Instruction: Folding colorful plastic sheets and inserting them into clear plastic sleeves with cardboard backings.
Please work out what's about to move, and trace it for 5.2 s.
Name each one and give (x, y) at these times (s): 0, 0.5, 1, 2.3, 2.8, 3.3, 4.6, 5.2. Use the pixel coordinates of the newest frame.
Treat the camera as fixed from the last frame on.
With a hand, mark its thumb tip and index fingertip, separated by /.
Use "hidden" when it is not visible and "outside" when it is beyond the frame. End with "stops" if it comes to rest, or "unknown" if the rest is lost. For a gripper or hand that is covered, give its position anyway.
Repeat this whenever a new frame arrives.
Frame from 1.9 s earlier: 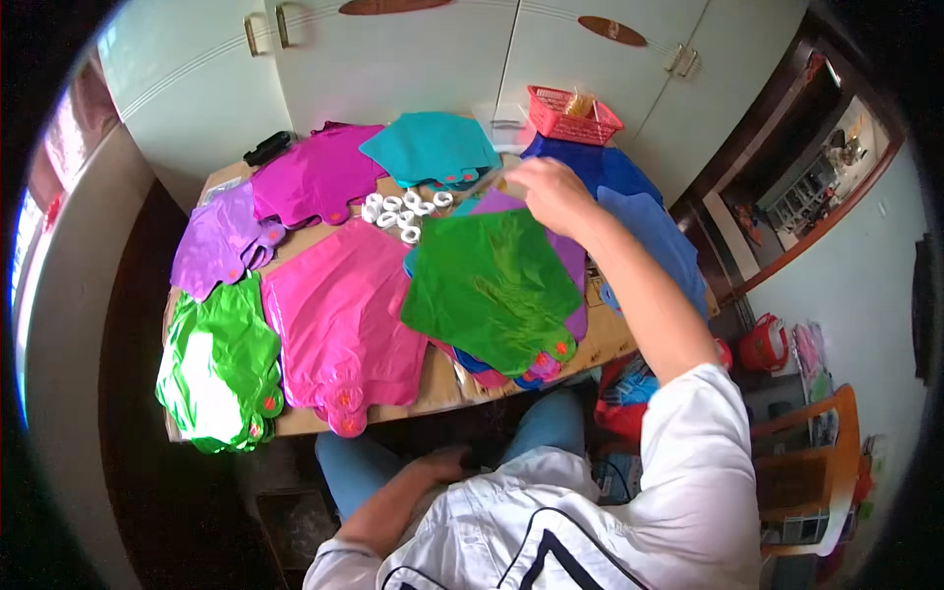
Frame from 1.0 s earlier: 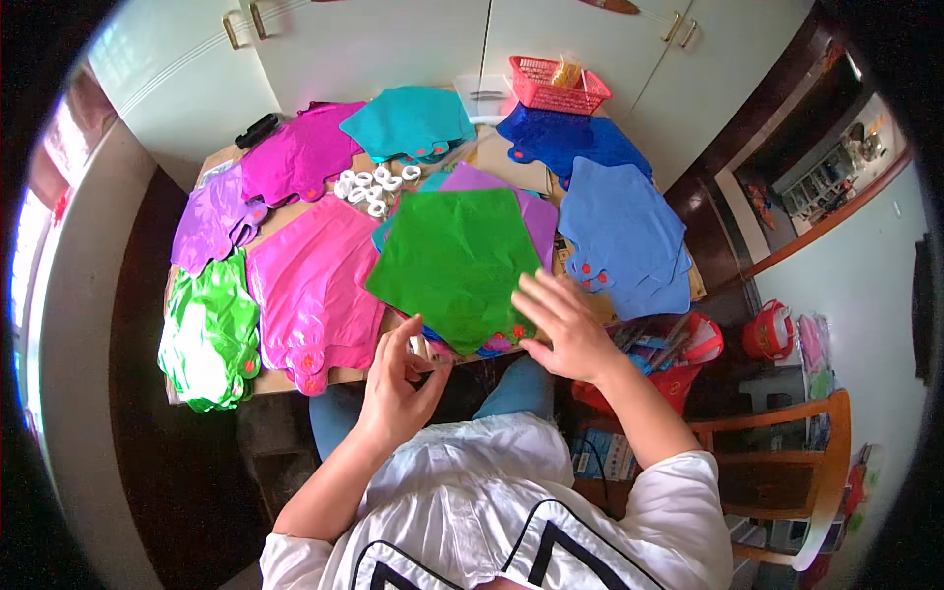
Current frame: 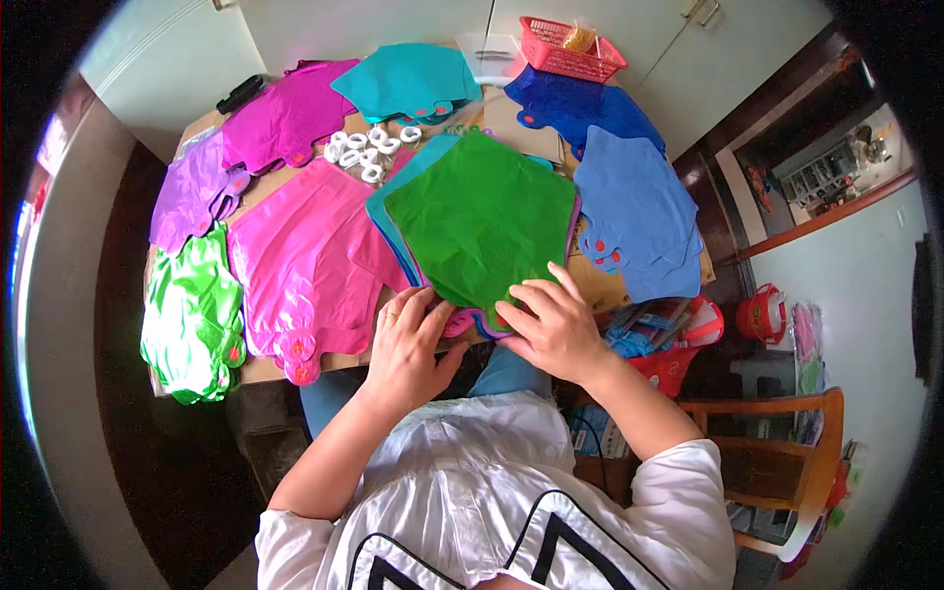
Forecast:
stack of multicolored foil sheets: (481, 224) (479, 215) (476, 208) (470, 218) (454, 226) (461, 260) (474, 294) (472, 292)
left hand: (458, 344)/(452, 300) (452, 350)/(450, 323) (452, 347)/(452, 320) (479, 360)/(509, 350) (475, 349)/(500, 346) (445, 350)/(525, 343) (494, 392)/(501, 388) (488, 397)/(496, 397)
right hand: (510, 342)/(504, 309) (509, 307)/(511, 297) (523, 295)/(521, 289) (531, 292)/(530, 279) (514, 315)/(514, 296) (518, 353)/(518, 336) (567, 266)/(552, 247) (522, 236)/(532, 236)

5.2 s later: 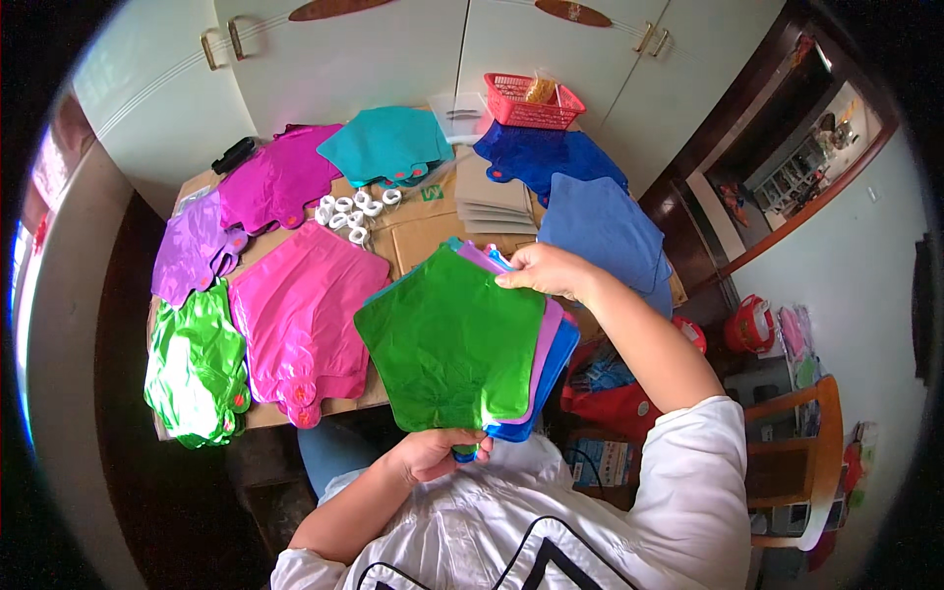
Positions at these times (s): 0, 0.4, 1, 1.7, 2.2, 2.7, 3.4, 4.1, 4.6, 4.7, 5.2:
stack of multicolored foil sheets: (457, 339) (453, 339) (453, 333) (472, 336) (483, 336) (471, 328) (474, 324) (481, 329) (479, 328) (473, 327) (484, 321)
left hand: (479, 433)/(487, 433) (450, 434)/(461, 449) (502, 416)/(507, 419) (505, 405)/(509, 410) (491, 412)/(496, 417) (490, 401)/(496, 408) (490, 387)/(496, 395) (489, 394)/(495, 411) (487, 388)/(490, 401) (482, 384)/(483, 398) (480, 385)/(482, 396)
right hand: (499, 284)/(509, 283) (531, 308)/(508, 297) (421, 229)/(471, 214) (444, 239)/(466, 238) (488, 261)/(484, 254) (477, 260)/(476, 251) (471, 242)/(460, 239) (529, 289)/(529, 283) (420, 293)/(403, 292) (413, 288)/(401, 290) (487, 300)/(478, 294)

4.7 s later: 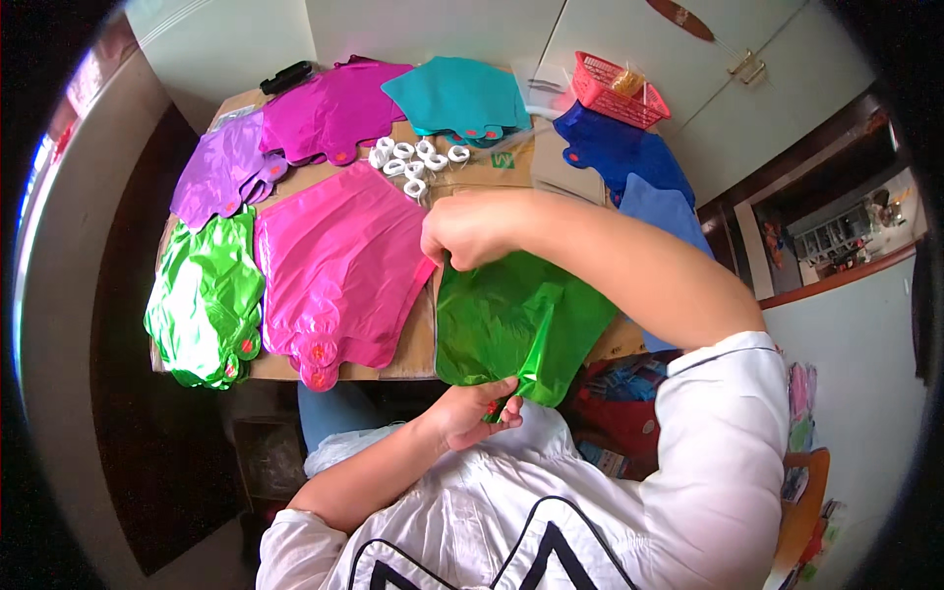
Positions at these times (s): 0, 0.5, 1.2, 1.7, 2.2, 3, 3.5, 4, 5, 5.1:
stack of multicolored foil sheets: (519, 316) (532, 313) (527, 316) (529, 310) (524, 310) (509, 300) (508, 303) (507, 314) (503, 451) (518, 436)
left hand: (513, 377)/(512, 392) (512, 378)/(512, 389) (493, 338)/(483, 320) (479, 354)/(498, 265) (487, 363)/(499, 257) (493, 359)/(502, 280) (487, 366)/(501, 277) (490, 366)/(502, 268) (484, 386)/(507, 389) (477, 380)/(512, 352)
right hand: (465, 260)/(450, 259) (540, 291)/(533, 283) (527, 295)/(525, 288) (576, 379)/(585, 396) (570, 314)/(582, 297) (515, 339)/(498, 315) (505, 384)/(512, 312) (527, 299)/(547, 297) (567, 397)/(556, 413) (571, 379)/(559, 395)

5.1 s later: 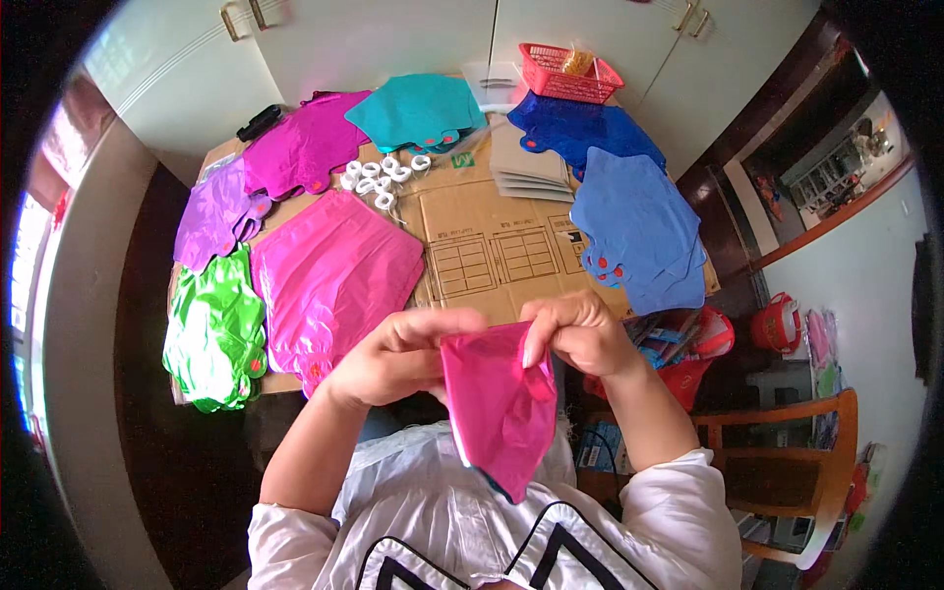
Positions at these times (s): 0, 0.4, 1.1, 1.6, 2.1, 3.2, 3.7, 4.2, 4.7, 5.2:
stack of multicolored foil sheets: (499, 406) (484, 348) (489, 322) (491, 361) (505, 312) (622, 193) (531, 306) (492, 341) (473, 343) (464, 341)
cardboard backing with blue barcode header: (528, 153) (528, 153) (528, 153) (528, 153) (528, 153) (546, 154) (496, 300) stops
left hand: (449, 356)/(479, 326) (461, 335)/(473, 315) (467, 311)/(472, 327) (446, 334)/(459, 340) (470, 322)/(476, 323) (510, 158)/(497, 151) (460, 422)/(438, 394) (487, 367)/(494, 367) (482, 359)/(500, 358) (484, 363)/(500, 359)
right hand: (546, 346)/(532, 361) (529, 315)/(513, 271) (520, 305)/(503, 308) (520, 345)/(501, 300) (517, 336)/(509, 331) (623, 211)/(618, 207) (540, 326)/(536, 320) (512, 370)/(512, 364) (492, 382)/(457, 320) (491, 397)/(452, 326)

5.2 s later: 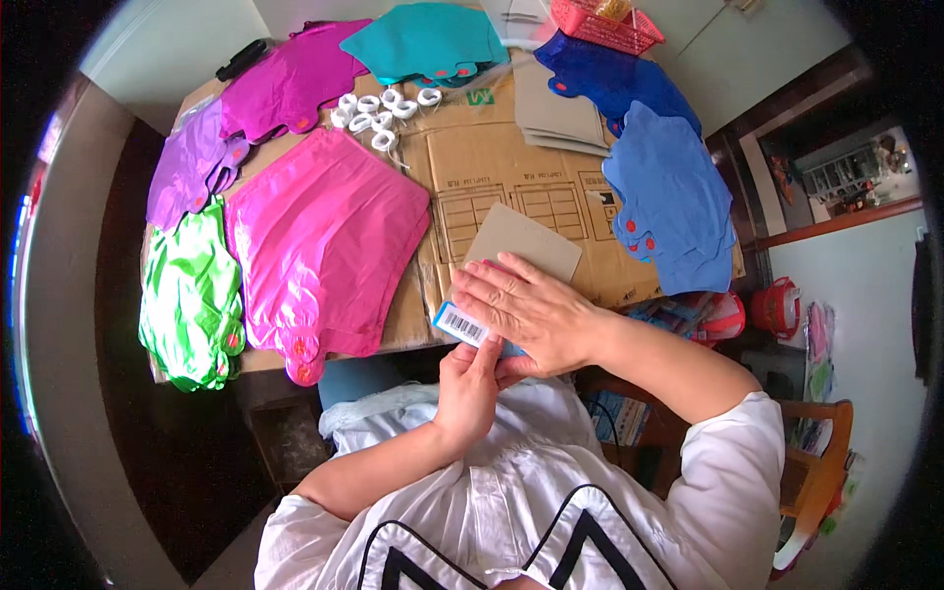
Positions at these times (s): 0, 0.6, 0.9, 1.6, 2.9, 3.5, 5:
stack of multicolored foil sheets: (473, 310) (461, 306) (494, 320) (516, 334) (499, 346) (500, 351) (514, 351)
cardboard backing with blue barcode header: (512, 273) (498, 287) (496, 295) (506, 292) (519, 316) stops
small white ribbon roll: (429, 96) (429, 96) (429, 96) (524, 298) hidden hidden hidden
clear plastic sleeve: (521, 21) (521, 21) (521, 21) (521, 21) (534, 27) outside (504, 223)
left hand: (493, 335)/(511, 330) (478, 347)/(494, 342) (480, 344)/(489, 343) (500, 359)/(510, 352) (482, 367)/(481, 362) (481, 363)/(482, 367) (502, 388)/(497, 386)
right hand: (501, 376)/(460, 293) (483, 377)/(452, 314) (459, 140)/(456, 134) (536, 302)/(527, 292) (527, 32)/(544, 32) outside (523, 365)/(513, 365)

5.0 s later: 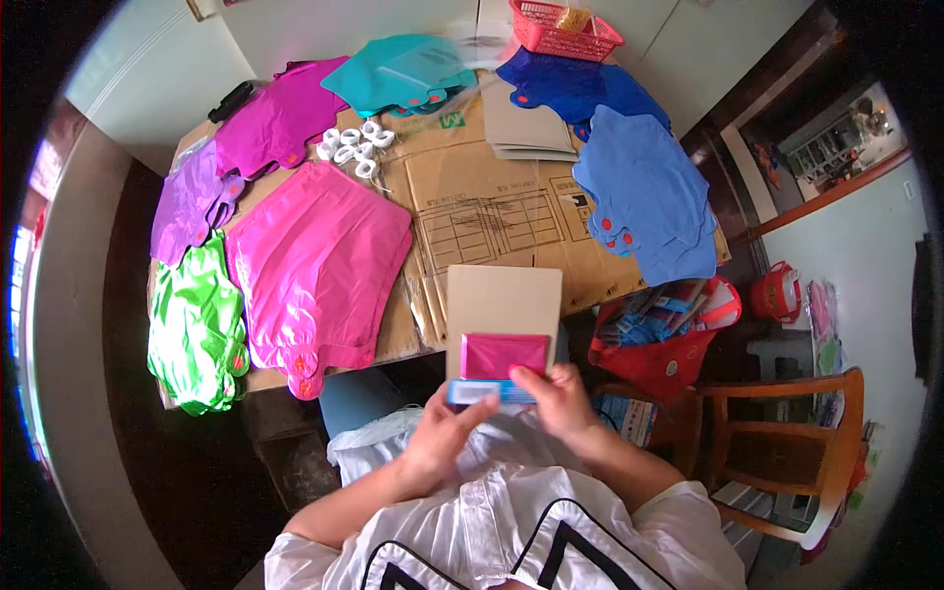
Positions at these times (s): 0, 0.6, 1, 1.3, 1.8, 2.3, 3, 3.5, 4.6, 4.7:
stack of multicolored foil sheets: (504, 357) (523, 357) (528, 340) (517, 339) (496, 342) (502, 340) (486, 337) (489, 327) (489, 271) (490, 276)
cardboard backing with blue barcode header: (503, 327) (505, 336) (514, 320) (512, 319) (487, 320) (501, 316) (479, 315) (482, 310) (473, 254) (480, 257)
clear plastic sleeve: (484, 236) (485, 254) (478, 256) (484, 256) (469, 279) (476, 281) (470, 284) (479, 293) (470, 246) (478, 247)
left hand: (495, 392)/(491, 392) (447, 266)/(442, 259) (442, 288)/(464, 268) (449, 301)/(470, 281) (441, 335)/(451, 316) (485, 331)/(501, 307) (427, 340)/(449, 312) (446, 374)/(472, 344) (475, 289)/(475, 279) (478, 301)/(475, 280)
right hand: (515, 370)/(506, 371) (541, 354)/(553, 367) (545, 344)/(551, 359) (536, 347)/(538, 367) (512, 348)/(510, 351) (506, 351)/(501, 343) (501, 345)/(497, 347) (501, 342)/(505, 343) (533, 309)/(530, 292) (530, 320)/(520, 304)

